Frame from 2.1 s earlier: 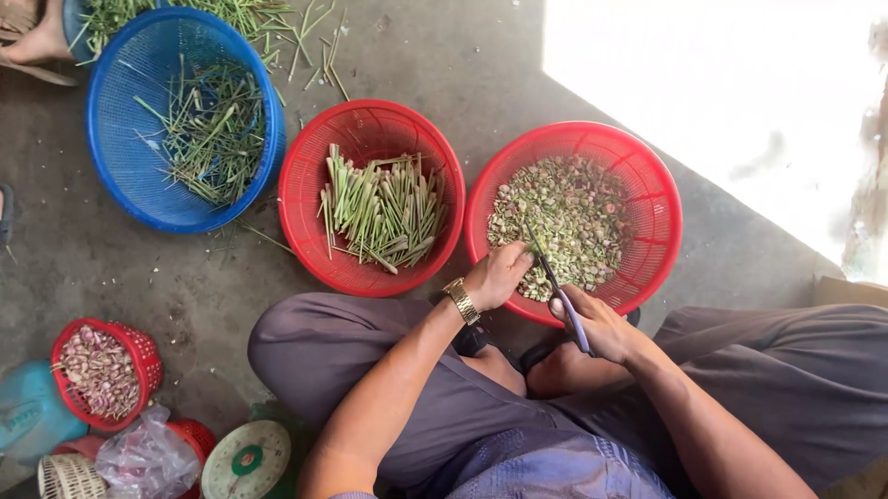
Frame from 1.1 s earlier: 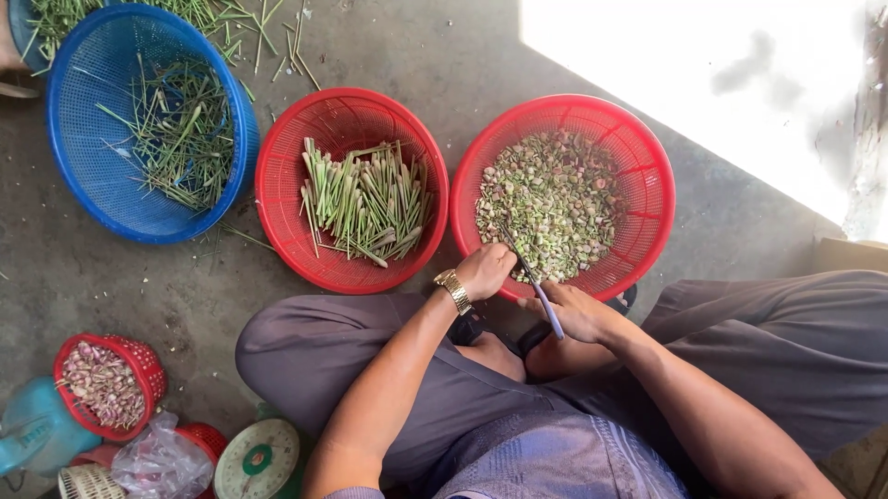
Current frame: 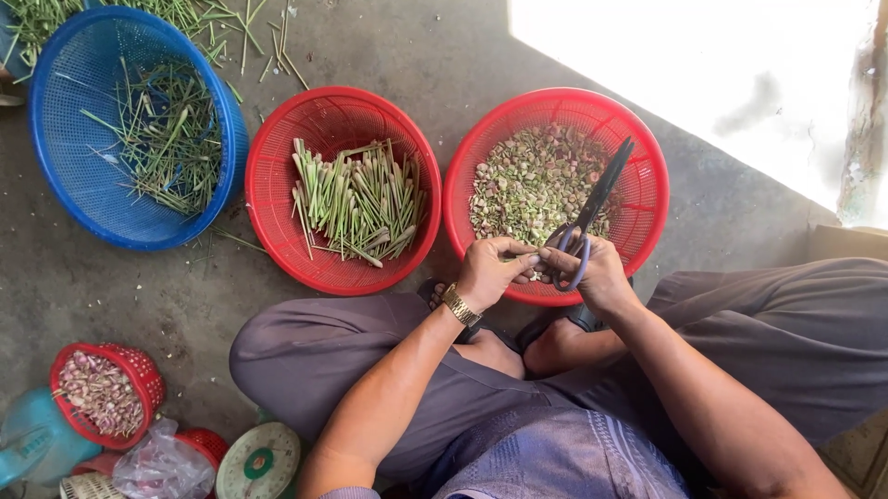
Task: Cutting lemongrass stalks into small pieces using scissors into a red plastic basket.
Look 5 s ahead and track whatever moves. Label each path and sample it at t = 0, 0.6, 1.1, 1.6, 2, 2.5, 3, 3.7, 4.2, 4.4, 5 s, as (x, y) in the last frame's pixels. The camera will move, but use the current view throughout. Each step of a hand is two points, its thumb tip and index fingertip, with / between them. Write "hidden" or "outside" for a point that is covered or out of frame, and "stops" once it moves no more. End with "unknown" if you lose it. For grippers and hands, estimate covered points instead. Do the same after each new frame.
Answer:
purple-handled scissors: (583, 225) (531, 264) (531, 274) (533, 268) (532, 274) (533, 266) stops
short bunch of lemongrass stalks: (527, 258) (497, 230) (492, 237) (505, 243) (496, 235) (504, 239) (500, 225) (499, 230) (502, 236) stops
left hand: (532, 260)/(531, 251) (506, 227)/(502, 223) (497, 235)/(498, 228) (513, 242)/(513, 234) (500, 235)/(499, 229) (510, 242)/(511, 232) (499, 229)/(497, 222) (500, 232)/(500, 225) (511, 239)/(509, 231) (506, 237)/(506, 231) (513, 240)/(512, 231)
right hand: (542, 255)/(549, 254) (528, 278)/(538, 294) (527, 298)/(541, 319) (524, 285)/(536, 305) (526, 297)/(540, 317) (527, 282)/(534, 306) (529, 281)/(534, 307) (526, 292)/(542, 314) (526, 283)/(540, 311) stops

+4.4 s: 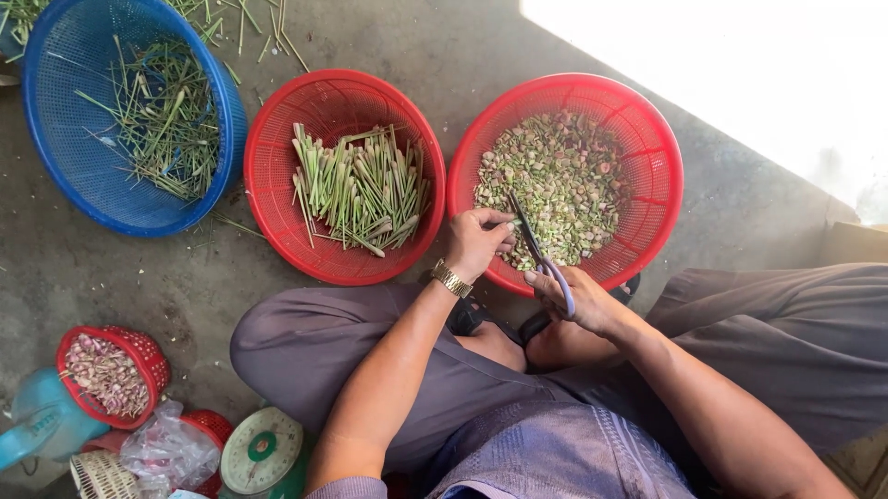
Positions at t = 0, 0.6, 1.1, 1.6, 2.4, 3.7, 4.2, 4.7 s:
bunch of pale green lemongrass stalks: hidden hidden hidden hidden hidden (321, 121) (409, 128) (505, 135)
left hand: (511, 228)/(511, 221) (518, 230)/(517, 222) (512, 220)/(509, 214) (508, 222)/(509, 215) (494, 205)/(493, 212) (318, 138)/(323, 137) unknown
right hand: (530, 279)/(546, 306) (530, 277)/(543, 301) (534, 276)/(538, 297) (534, 274)/(545, 301) (537, 264)/(550, 287) unknown

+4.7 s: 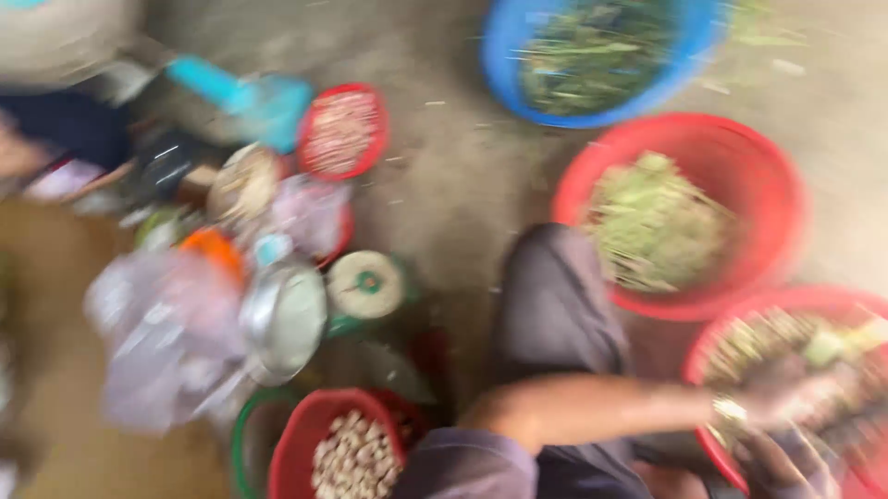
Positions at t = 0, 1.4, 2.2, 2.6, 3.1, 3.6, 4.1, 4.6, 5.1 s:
bunch of pale green lemongrass stalks: (835, 347) (776, 416) (773, 423) (779, 429) (787, 439) (778, 424) (766, 441) (758, 429) (750, 436)
left hand: (845, 372)/(839, 403) (795, 435)/(795, 419) (806, 442)/(800, 428) (801, 445)/(802, 444) (815, 455)/(800, 455) (798, 424)/(791, 431) (771, 446)/(747, 447) (771, 429)/(752, 439) (761, 447)/(740, 454)
right hand: (723, 462)/(716, 461) outside outside outside outside outside outside outside outside

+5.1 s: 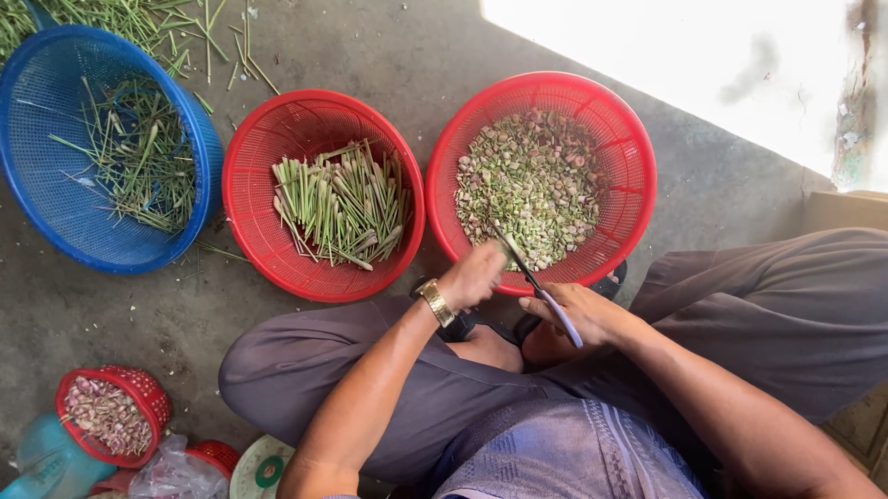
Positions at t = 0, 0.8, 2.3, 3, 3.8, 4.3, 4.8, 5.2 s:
purple-handled scissors: (536, 286) (532, 284) (520, 289) (533, 245) (559, 241) (563, 236) (533, 281) (536, 272)
bunch of pale green lemongrass stalks: (494, 252) (490, 246) (494, 258) (508, 269) (519, 277) (524, 268) (478, 222) (497, 236)
left hand: (502, 254)/(504, 267) (492, 242)/(496, 253) (509, 281)/(505, 274) (518, 305)/(515, 245) (527, 296)/(521, 280) (517, 271)/(508, 282) (477, 231)/(477, 205) (496, 239)/(500, 235)
right hand: (523, 306)/(548, 322) (521, 304)/(530, 301) (507, 307)/(529, 304) (511, 283)/(518, 278) (532, 275)/(543, 272) (543, 263)/(539, 268) (537, 288)/(531, 299) (527, 289)/(539, 294)

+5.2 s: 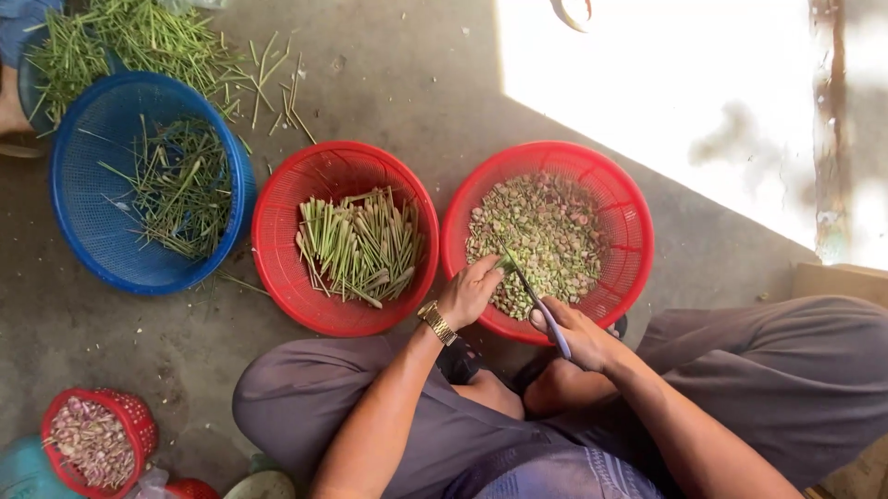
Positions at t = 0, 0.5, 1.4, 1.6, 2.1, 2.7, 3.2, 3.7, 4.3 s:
purple-handled scissors: (537, 304) (522, 317) (525, 318) (525, 313) (526, 318) (547, 281) (575, 262) (529, 303) (529, 308)
bunch of pale green lemongrass stalks: (501, 268) (489, 284) (490, 279) (490, 278) (496, 286) (512, 292) (522, 289) (488, 250) (493, 275)
left hand: (500, 270)/(503, 267) (487, 285)/(484, 297) (493, 286)/(488, 301) (490, 279)/(487, 295) (500, 285)/(500, 306) (510, 290)/(520, 286) (522, 299)/(527, 285) (483, 252)/(480, 248) (498, 270)/(497, 268)
right hand: (528, 319)/(539, 326) (525, 340)/(538, 347) (525, 339)/(541, 350) (523, 334)/(537, 346) (514, 337)/(534, 345) (525, 302)/(533, 312) (538, 290)/(545, 287) (530, 307)/(532, 329) (521, 325)/(536, 343)

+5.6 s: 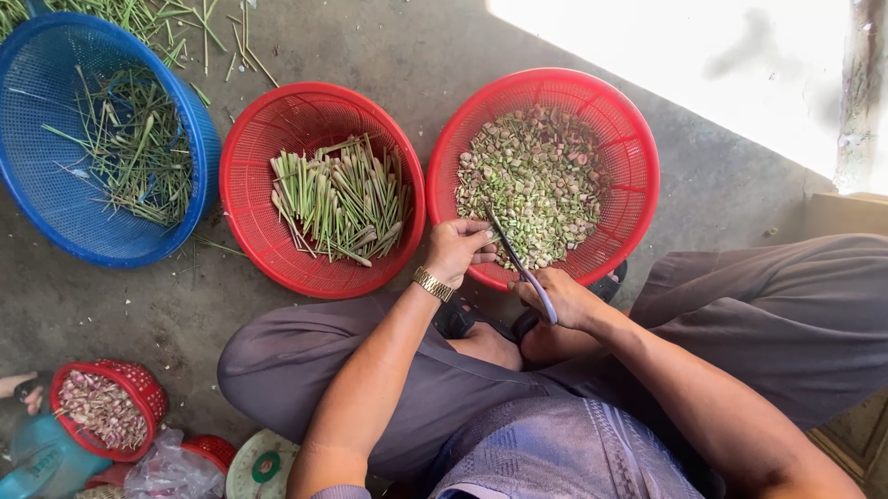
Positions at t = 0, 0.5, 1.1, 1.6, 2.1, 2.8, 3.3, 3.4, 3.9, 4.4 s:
purple-handled scissors: (523, 270) (521, 271) (524, 266) (523, 260) (522, 265) (525, 264) (523, 267) (524, 266) (531, 263) (538, 243)
left hand: (487, 233)/(487, 227) (487, 223)/(481, 220) (484, 227)/(485, 221) (497, 237)/(498, 225) (492, 227)/(488, 219) (496, 230)/(492, 221) (497, 224)/(492, 221) (500, 225)/(493, 222) (501, 220)/(493, 219) (313, 176)/(310, 172)
right hand: (515, 292)/(528, 310) (512, 281)/(525, 297) (511, 287)/(529, 305) (514, 276)/(527, 304) (517, 274)/(526, 296) (519, 273)/(530, 295) (526, 272)/(528, 306) (522, 273)/(530, 307) (523, 264)/(532, 303) (523, 248)/(529, 281)

